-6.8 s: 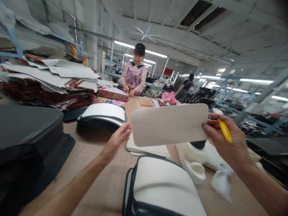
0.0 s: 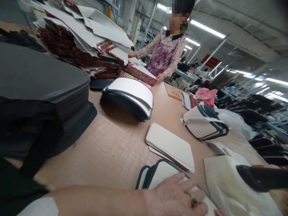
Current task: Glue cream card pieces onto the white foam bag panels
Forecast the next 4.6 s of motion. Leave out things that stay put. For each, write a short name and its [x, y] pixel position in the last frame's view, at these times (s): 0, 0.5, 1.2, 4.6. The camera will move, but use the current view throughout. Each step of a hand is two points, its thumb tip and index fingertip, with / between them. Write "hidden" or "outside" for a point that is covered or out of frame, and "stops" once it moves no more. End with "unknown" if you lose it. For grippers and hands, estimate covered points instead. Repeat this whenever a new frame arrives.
cream card piece: [173, 186] [173, 190] outside hidden
left hand: outside/[202, 208] [189, 213]/[196, 205] outside/[202, 200] outside/[209, 188]

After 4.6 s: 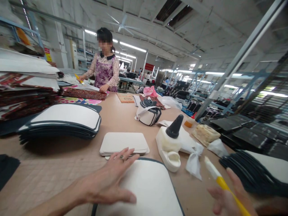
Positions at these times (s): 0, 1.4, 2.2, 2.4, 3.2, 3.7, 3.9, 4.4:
yellow-handled glue brush: [224, 186] [204, 166] [182, 134] [134, 124] [142, 126] [140, 135] [148, 132] [145, 144]
left hand: [134, 201]/[140, 162] [118, 164]/[124, 155] [108, 155]/[113, 154] [112, 155]/[113, 155] [107, 150]/[111, 151] unknown
right hand: [226, 182]/[223, 170] [192, 162]/[191, 161] [170, 135]/[169, 133] [127, 123]/[129, 126] [136, 128]/[138, 131] [134, 137]/[136, 140] [142, 133]/[142, 135] [144, 150]/[139, 148]

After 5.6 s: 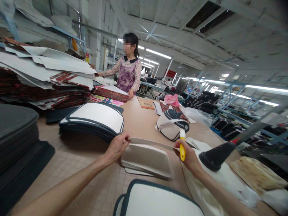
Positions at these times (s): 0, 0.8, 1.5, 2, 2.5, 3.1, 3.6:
yellow-handled glue brush: [183, 147] outside outside outside outside outside outside
cream card piece: [152, 143] outside outside outside outside outside outside
left hand: [128, 139]/[130, 140] outside/[139, 208] outside/[139, 215] outside/[139, 211] outside/[135, 199] outside/[135, 204] outside/[136, 210]
right hand: [176, 149]/[177, 146] outside unknown

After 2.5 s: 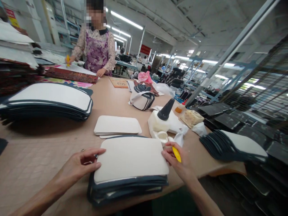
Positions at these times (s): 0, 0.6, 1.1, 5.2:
cream card piece: [131, 158] [133, 159] [136, 163] [113, 149]
left hand: [102, 162]/[105, 152] [100, 165]/[105, 154] [98, 172]/[105, 156] [82, 115]/[76, 99]

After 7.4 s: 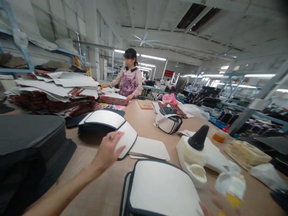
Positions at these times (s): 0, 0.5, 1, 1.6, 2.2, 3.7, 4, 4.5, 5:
yellow-handled glue brush: hidden hidden [203, 144] [146, 131] [140, 137] [207, 186] [209, 154] [162, 143] [170, 129]
cream card piece: [150, 148] [150, 148] [150, 148] [150, 148] [150, 148] [150, 148] [150, 148] [147, 147] [149, 134]
dark-edged white foam panel: [126, 138] [117, 122] [105, 119] stops
left hand: [125, 149]/[125, 138] [102, 127]/[102, 120] [133, 150]/[137, 151] [136, 154]/[136, 155] [126, 145]/[129, 149] [130, 196]/[144, 203] [134, 152]/[139, 149] [133, 150]/[134, 148] [130, 141]/[132, 139]

